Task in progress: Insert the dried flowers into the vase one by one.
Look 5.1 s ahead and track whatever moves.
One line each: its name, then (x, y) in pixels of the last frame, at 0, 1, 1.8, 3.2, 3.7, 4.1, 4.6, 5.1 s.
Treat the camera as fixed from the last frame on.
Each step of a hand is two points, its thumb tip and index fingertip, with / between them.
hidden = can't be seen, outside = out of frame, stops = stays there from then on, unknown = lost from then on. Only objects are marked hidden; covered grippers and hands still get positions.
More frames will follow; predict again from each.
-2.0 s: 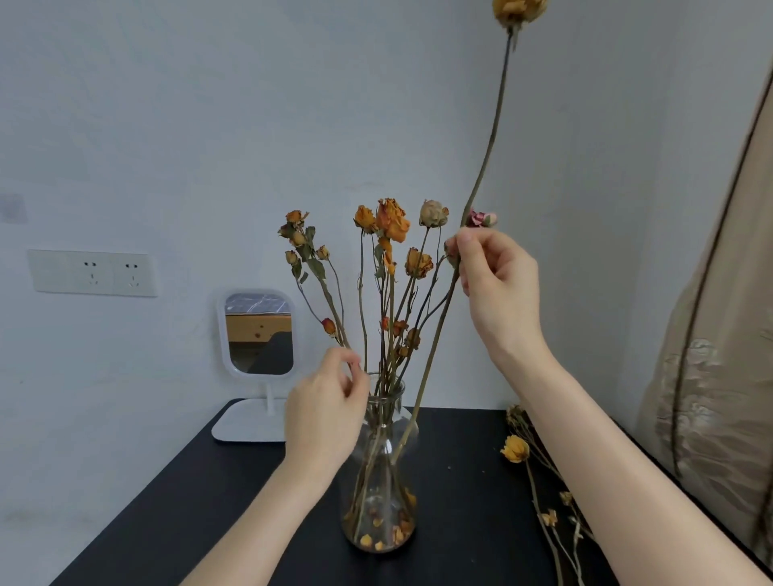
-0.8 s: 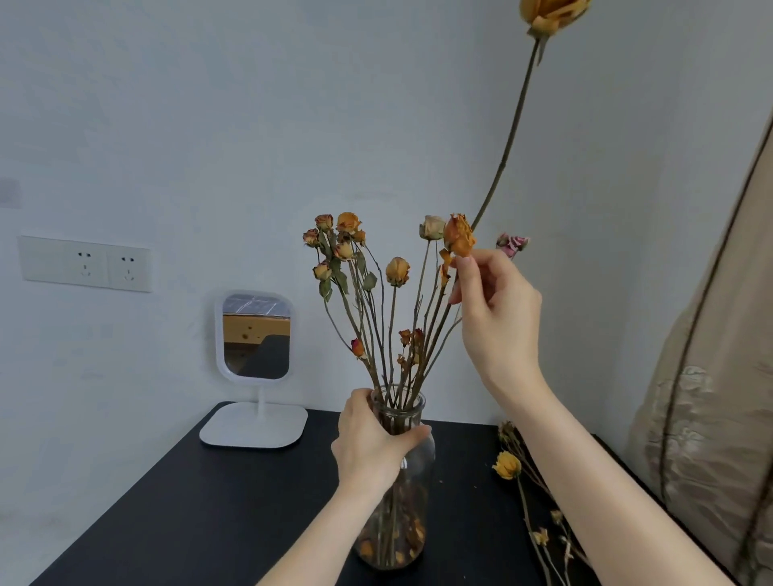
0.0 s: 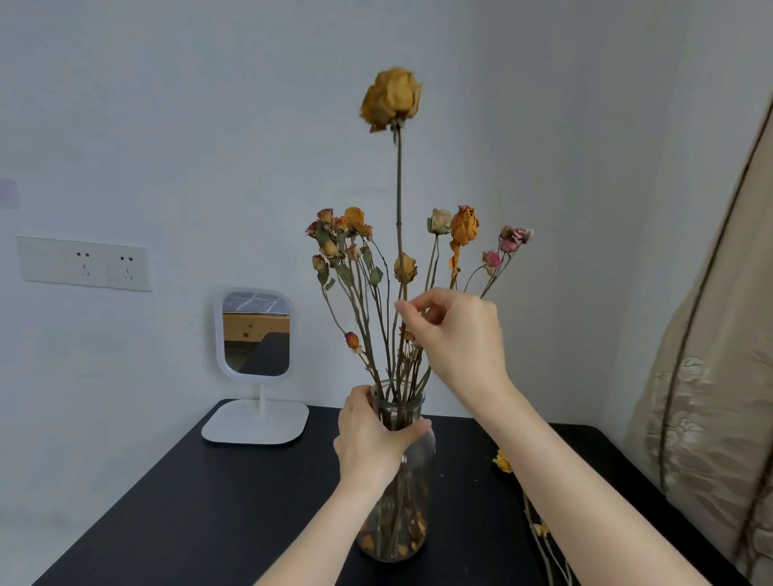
large golden dried rose: (401, 260) (381, 327) (373, 329) stops
closed yellow dried rose: (531, 526) (531, 526) (531, 526) (527, 552) (500, 538) (492, 521) (493, 479) (423, 417)
dried cream spray rose stem: hidden hidden hidden (574, 508) (571, 510) (582, 478) (582, 380) (545, 323)
left hand: (431, 411)/(382, 387) (429, 413)/(383, 387) (518, 542)/(505, 524) (517, 491)/(513, 511) (501, 478)/(501, 502) (495, 457)/(493, 478) (511, 422)/(507, 428) (451, 404)/(444, 398)
right hand: (402, 293)/(404, 306) (376, 352)/(373, 348) (501, 425)/(496, 422) (568, 506)/(575, 509) (562, 506)/(567, 503) (574, 460)/(574, 470) (582, 359)/(568, 365) (550, 311)/(532, 322)

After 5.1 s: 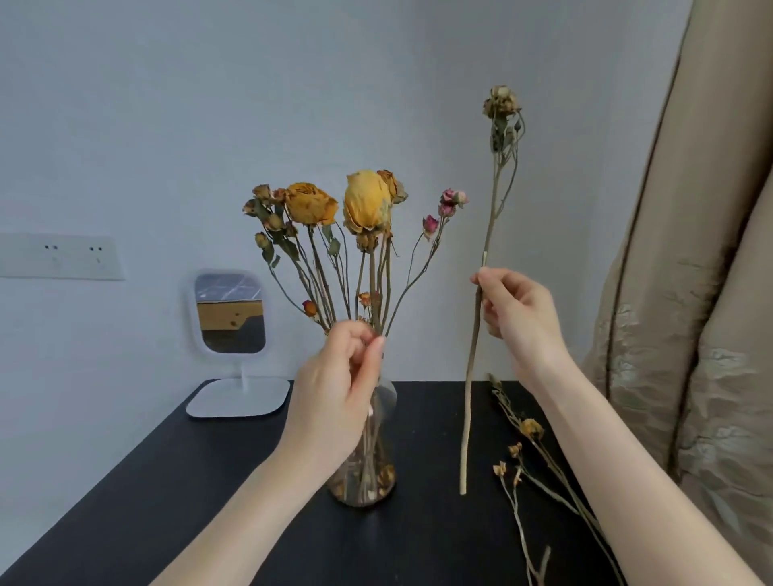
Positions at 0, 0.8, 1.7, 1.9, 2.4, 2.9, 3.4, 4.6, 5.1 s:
closed yellow dried rose: (364, 362) (347, 220) (366, 293) (361, 326) (352, 334) stops
dried cream spray rose stem: (481, 280) (455, 266) (448, 268) (441, 268) (440, 242) (441, 176) (411, 222) (367, 304) (363, 305)
left hand: (388, 350)/(385, 347) (350, 224)/(344, 226) (370, 290)/(363, 291) (366, 314)/(360, 321) (362, 363)/(350, 367) (392, 375)/(363, 351) (390, 376)/(362, 356) (386, 384)/(364, 357) (387, 382)/(366, 355)
right hand: (486, 269)/(470, 280) (458, 254)/(442, 264) (450, 259)/(435, 269) (443, 262)/(429, 271) (438, 248)/(423, 259) (437, 180)/(419, 190) (396, 254)/(391, 262) (359, 327)/(368, 327) (364, 327)/(367, 334)

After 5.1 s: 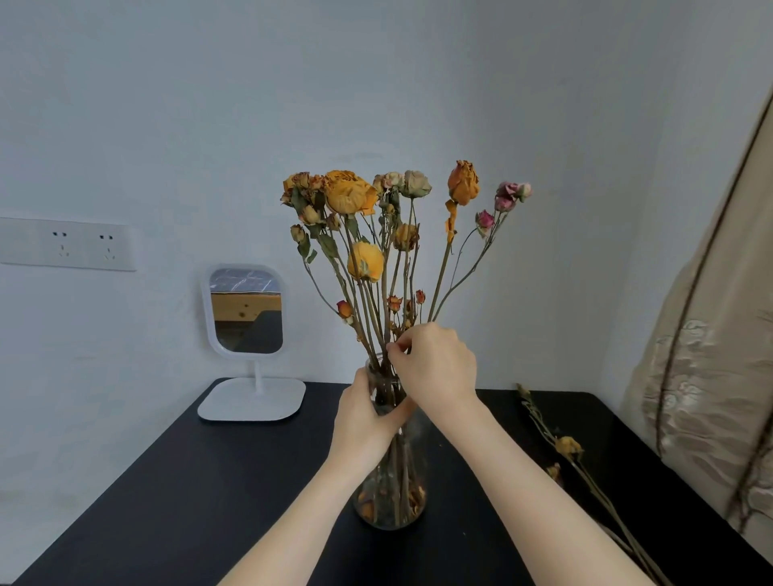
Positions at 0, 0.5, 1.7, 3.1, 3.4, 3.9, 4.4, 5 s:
forked dried stem with tiny orange buds: hidden hidden (561, 576) (460, 490) (388, 416) (375, 241) (387, 295) (389, 339)
short thin dried yellow bud: hidden hidden (605, 521) (523, 413) (464, 336) (429, 280) (413, 311) (399, 339)
left hand: (417, 394)/(393, 362) (413, 391)/(395, 369) (568, 537)/(556, 549) (471, 467)/(470, 488) (398, 386)/(402, 396) (377, 244)/(380, 244) (389, 297)/(389, 293) (389, 324)/(393, 325)
right hand: (394, 333)/(396, 339) (395, 352)/(393, 350) (591, 518)/(597, 510) (513, 377)/(511, 387) (465, 307)/(460, 314) (436, 256)/(427, 260) (421, 292)/(413, 298) (400, 326)/(398, 331)

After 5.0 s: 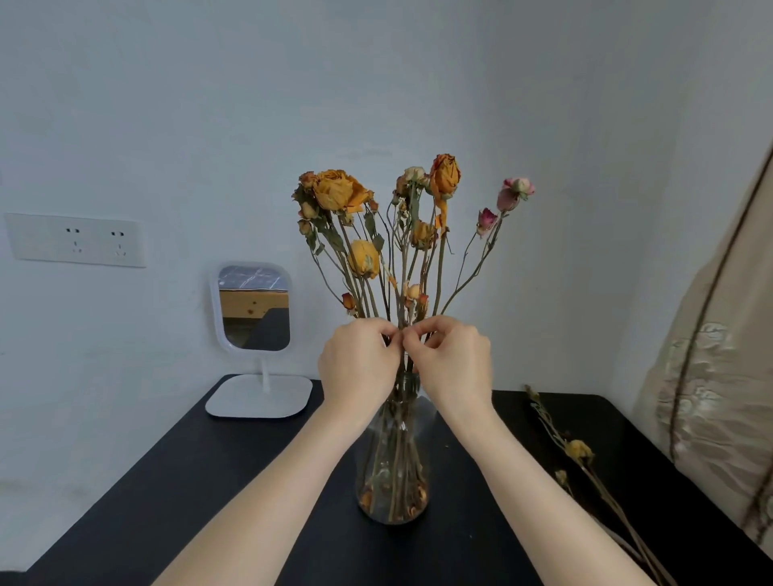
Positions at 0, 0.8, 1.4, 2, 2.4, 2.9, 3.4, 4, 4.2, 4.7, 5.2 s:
forked dried stem with tiny orange buds: (396, 338) (392, 387) (392, 387) (392, 387) (392, 387) (392, 387) (392, 387) (392, 387) (392, 387) hidden hidden
short thin dried yellow bud: (406, 338) (405, 372) hidden hidden hidden hidden hidden hidden hidden hidden hidden
dried stem with small red-orange bud: (616, 538) (616, 538) (616, 538) (616, 538) (651, 547) (629, 554) (564, 534) (531, 493) (506, 448) (384, 288) (392, 278)
round yellow dried rose with curved stem: (626, 526) (626, 526) (626, 526) (626, 526) (690, 550) (685, 550) (680, 559) (667, 478) (612, 420) (543, 298) (511, 328)
left hand: (396, 323)/(400, 324) (392, 407)/(379, 402) (543, 526)/(535, 518) (610, 510)/(596, 527) (600, 512)/(580, 513) (583, 503)/(572, 509) (549, 478)/(537, 488) (516, 437)/(524, 443) (487, 404)/(491, 404) (376, 256)/(379, 254) (387, 241)/(389, 241)
right hand: (407, 326)/(405, 331) (404, 356)/(405, 354) (558, 435)/(557, 439) (628, 511)/(640, 521) (609, 502)/(619, 512) (607, 497)/(616, 506) (607, 504)/(614, 515) (597, 410)/(591, 417) (549, 357)/(541, 368) (513, 275)/(501, 284) (497, 284)/(490, 298)

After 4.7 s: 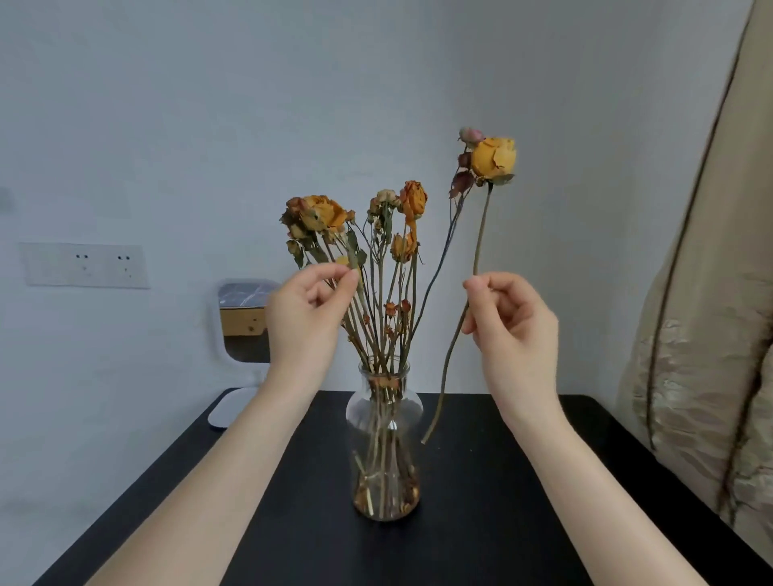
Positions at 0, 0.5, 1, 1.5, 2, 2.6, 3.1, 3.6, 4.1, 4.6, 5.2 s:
dried stem with small red-orange bud: (359, 296) (370, 287) (373, 311) (374, 332) (375, 345) (382, 385) (381, 390) (381, 390) (381, 390) (381, 390) hidden
round yellow dried rose with curved stem: (470, 296) (460, 323) (471, 358) (478, 386) (490, 371) (483, 299) (476, 280) (460, 283) (456, 294) (418, 292) (386, 309)
left hand: (355, 269)/(357, 266) (365, 255)/(368, 255) (366, 283)/(367, 279) (368, 304)/(367, 300) (372, 308)/(372, 306) (384, 360)/(381, 359) (365, 387)/(354, 378) (411, 386)/(374, 365) (407, 389)/(378, 367) (405, 389)/(375, 366) (413, 391)/(378, 375)
right hand: (471, 280)/(460, 289) (464, 289)/(458, 302) (476, 320)/(469, 334) (482, 332)/(478, 346) (499, 330)/(491, 344) (485, 296)/(475, 296) (471, 286)/(459, 281) (452, 292)/(441, 288) (452, 297)/(441, 297) (416, 288)/(419, 291) (382, 302)/(390, 307)

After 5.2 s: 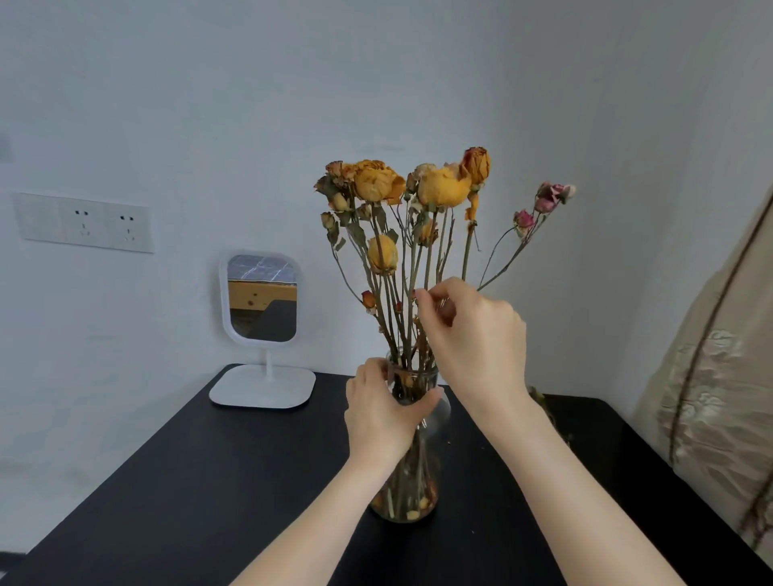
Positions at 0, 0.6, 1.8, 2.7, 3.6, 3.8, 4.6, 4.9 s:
round yellow dried rose with curved stem: (425, 296) (416, 353) (405, 381) (406, 391) stops
long leafy dried stem: (550, 417) (550, 417) (550, 417) (608, 510) (644, 273) (654, 212) (512, 195) (457, 229)
right hand: (420, 288)/(426, 294) (407, 337)/(418, 332) (403, 350)/(402, 343) (590, 497)/(612, 498) (619, 315)/(594, 327) (597, 271)/(577, 288) (480, 248)/(463, 258) (438, 276)/(431, 279)

